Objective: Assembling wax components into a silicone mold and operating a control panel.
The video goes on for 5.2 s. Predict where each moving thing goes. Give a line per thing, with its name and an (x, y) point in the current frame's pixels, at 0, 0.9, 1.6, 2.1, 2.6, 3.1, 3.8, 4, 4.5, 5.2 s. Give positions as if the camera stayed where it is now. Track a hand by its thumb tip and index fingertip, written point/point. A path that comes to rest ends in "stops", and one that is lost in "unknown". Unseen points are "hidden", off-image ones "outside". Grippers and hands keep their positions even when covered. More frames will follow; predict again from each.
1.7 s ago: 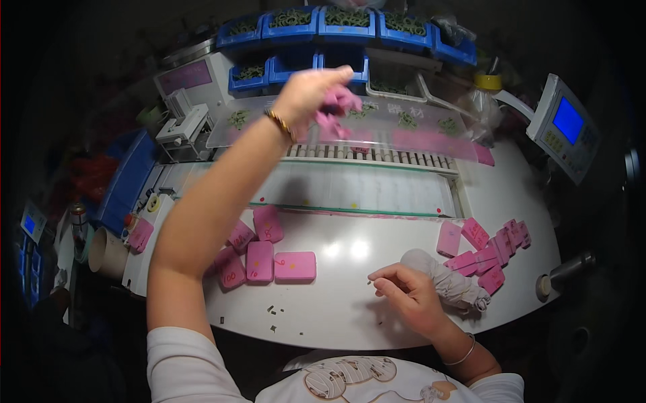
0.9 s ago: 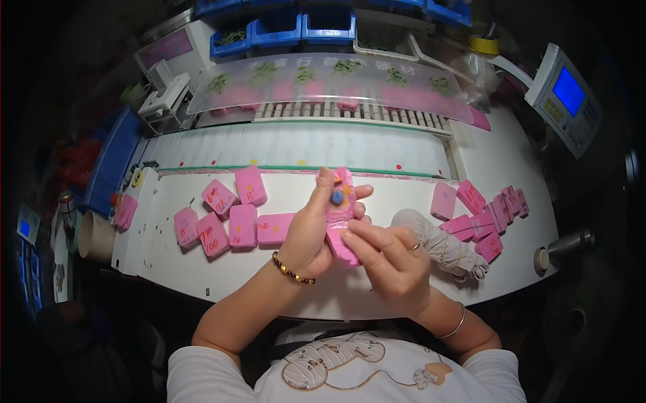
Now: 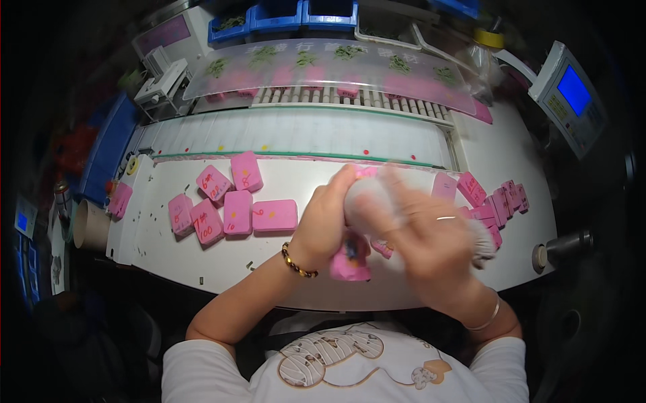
pink silicone mold with blue core: (351, 247) (324, 186) (312, 224) (317, 231) (338, 241) (345, 247) (349, 248) (348, 249) (352, 253) (367, 256)
white cloth powder bag: (394, 214) (364, 240) (417, 234) (434, 217) stops
pink and yellow ring-shaped mold insert: (382, 248) (382, 248) (382, 248) (382, 234) (381, 218) (378, 221) (374, 234) (363, 232) (354, 235) (363, 240)
left hand: (343, 166)/(372, 194) (298, 173)/(335, 153) (284, 180)/(313, 184) (293, 181)/(325, 198) (318, 191)/(349, 209) (327, 199)/(358, 212) (332, 201)/(359, 217) (329, 202)/(361, 215) (332, 204)/(363, 218) (343, 217)/(365, 220)
right hand: (402, 220)/(381, 186) (382, 258)/(351, 227) (419, 245)/(390, 218) (385, 258)/(370, 246) (383, 224)/(386, 212) (392, 220)/(372, 214) (377, 246)/(372, 218) (372, 246)/(364, 223) (366, 236)/(364, 227) (367, 233)/(377, 211)

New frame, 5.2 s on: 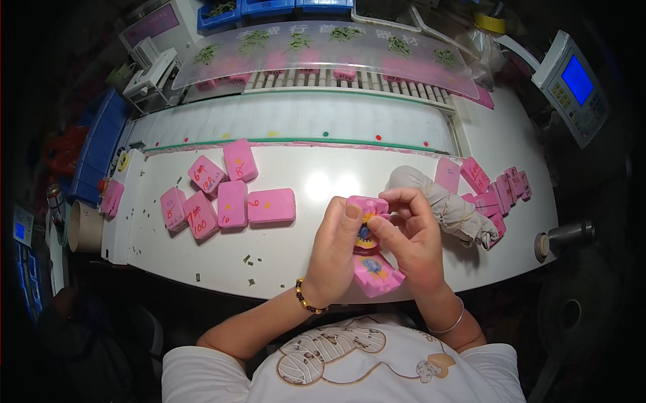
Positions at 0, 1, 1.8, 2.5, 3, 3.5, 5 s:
pink silicone mold with blue core: (371, 247) (365, 230) (368, 223) (369, 233) (370, 232) (377, 219) (227, 83)
pink and yellow ring-shaped mold insert: (366, 230) (367, 227) (368, 210) (370, 226) hidden hidden hidden
left hand: (345, 205)/(368, 208) (353, 210)/(372, 205) (356, 220)/(348, 180) (358, 236)/(366, 206) (355, 231)/(367, 210) (367, 230)/(366, 203) (214, 79)/(215, 84)
right hand: (370, 222)/(381, 199) (374, 242)/(381, 210) (378, 223)/(378, 198) (378, 231)/(379, 211) (380, 232)/(380, 211) (376, 236)/(381, 206) (427, 207)/(432, 172)

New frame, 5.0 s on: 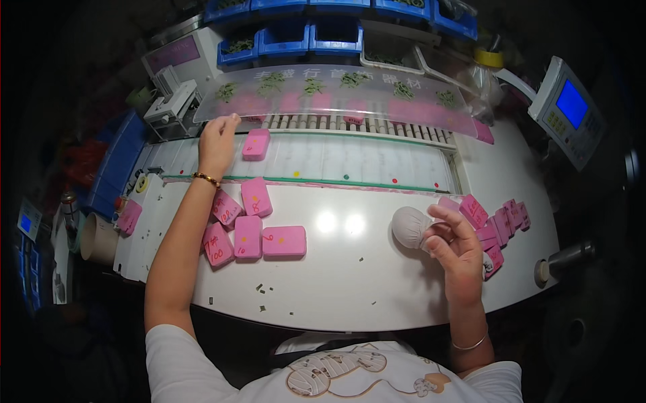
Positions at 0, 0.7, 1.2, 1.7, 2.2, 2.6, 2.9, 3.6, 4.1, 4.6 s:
pink silicone mold with yellow dot: (256, 196) (256, 196) (256, 196) (256, 196) (256, 196) (256, 196) (256, 196) (263, 198) (360, 261) (361, 272)
left hand: (235, 116)/(235, 121) (317, 270)/(316, 265) (317, 267)/(312, 265) (318, 263)/(314, 262) (317, 247)/(314, 247) (275, 225)/(272, 205) (296, 262)/(300, 224) (269, 215)/(258, 178) (358, 279)/(371, 241) (343, 286)/(349, 265)
right hand: (426, 243)/(432, 212) (558, 154)/(565, 147) (558, 153)/(563, 145) (562, 153)/(566, 147) (565, 150)/(567, 145) (513, 182)/(513, 159) (428, 263)/(425, 239) (379, 300)/(373, 281) (369, 272)/(373, 243) (375, 285)/(370, 272)

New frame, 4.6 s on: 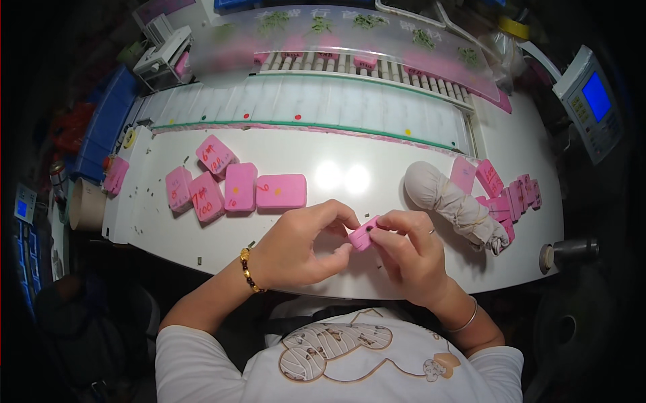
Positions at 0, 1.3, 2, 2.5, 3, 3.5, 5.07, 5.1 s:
pink silicone mold with yellow dot: (366, 233) (365, 235) (344, 228) (348, 234) (353, 231) (339, 241) (351, 249) (350, 248)
pink and yellow ring-shaped mold insert: hidden hidden (343, 210) (346, 227) (346, 231) (407, 214) (374, 213) (374, 214)
green wax ring: hidden hidden (343, 208) (346, 213) (350, 218) (407, 203) hidden hidden
left hand: (346, 248)/(354, 224) (365, 228)/(343, 212) (310, 153)/(346, 188) (336, 173)/(357, 199) (323, 170)/(351, 186) (313, 154)/(349, 185) (366, 221)/(366, 198) (367, 221)/(367, 203)
right hand: (381, 248)/(377, 234) (380, 256)/(384, 250) (357, 288)/(349, 278) (361, 240)/(374, 203) (359, 238)/(367, 233) (402, 216)/(430, 192) (388, 214)/(386, 209) (384, 217)/(383, 211)

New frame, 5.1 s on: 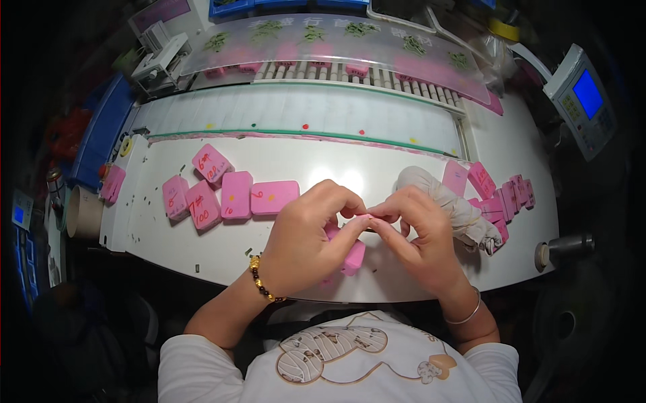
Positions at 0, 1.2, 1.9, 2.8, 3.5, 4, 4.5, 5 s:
pink silicone mold with yellow dot: (345, 252) (343, 261) (353, 264) (340, 250) (341, 251) (349, 268) (348, 260) (277, 185)
pink and yellow ring-shaped mold insert: (367, 219) (378, 217) (372, 203) hidden hidden (406, 210) (397, 202) (391, 196)
green wax ring: hidden (396, 195) (366, 219) (351, 193) (389, 181) (374, 206) (374, 215) (331, 147)
left hand: (361, 225)/(361, 208) (351, 215)/(348, 214) (371, 228)/(366, 222) (354, 203)/(351, 196) (355, 200)/(347, 183) (373, 222)/(379, 220) (362, 231)/(363, 224) (316, 163)/(311, 164)
right hand: (378, 221)/(376, 215) (411, 187)/(399, 186) (381, 203)/(375, 199) (396, 191)/(397, 195) (391, 206)/(398, 199) (390, 244)/(382, 234) (381, 241)/(379, 236) (379, 234)/(383, 228)

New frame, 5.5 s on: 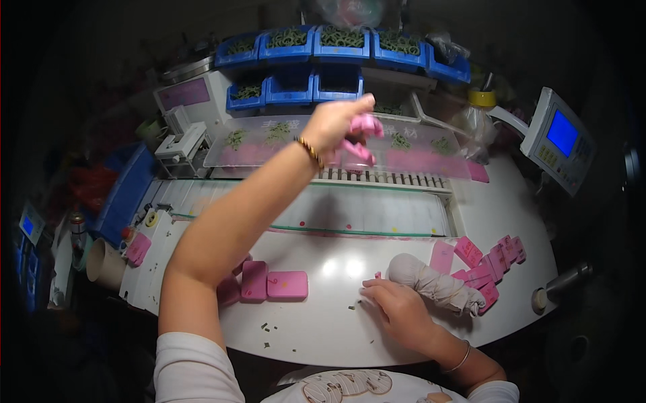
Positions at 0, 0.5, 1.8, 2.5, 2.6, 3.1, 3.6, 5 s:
pink silicone mold with yellow dot: (361, 138) (332, 258) (343, 291) (308, 283) (299, 282) (312, 297) (321, 305) (346, 299)
white cloth powder bag: (436, 284) (436, 284) (414, 267) (390, 293) (410, 271) (413, 272) (421, 277) (421, 277)
pink and yellow ring-shaped mold insert: (378, 276) (371, 278) (367, 285) (367, 285) (367, 285) (367, 285) (360, 286) (376, 304)
left hand: (373, 97)/(376, 113) (319, 222)/(337, 234) (323, 243)/(363, 258) (275, 250)/(307, 241) (263, 246)/(296, 236) (282, 255)/(318, 260) (301, 260)/(339, 268) (332, 281)/(351, 275)
right hand: (375, 302)/(369, 293) (375, 315)/(368, 295) (404, 280)/(387, 249) (398, 302)/(369, 276) (413, 280)/(391, 249) (404, 284)/(380, 260) (366, 291)/(369, 273) (385, 292)/(377, 293)

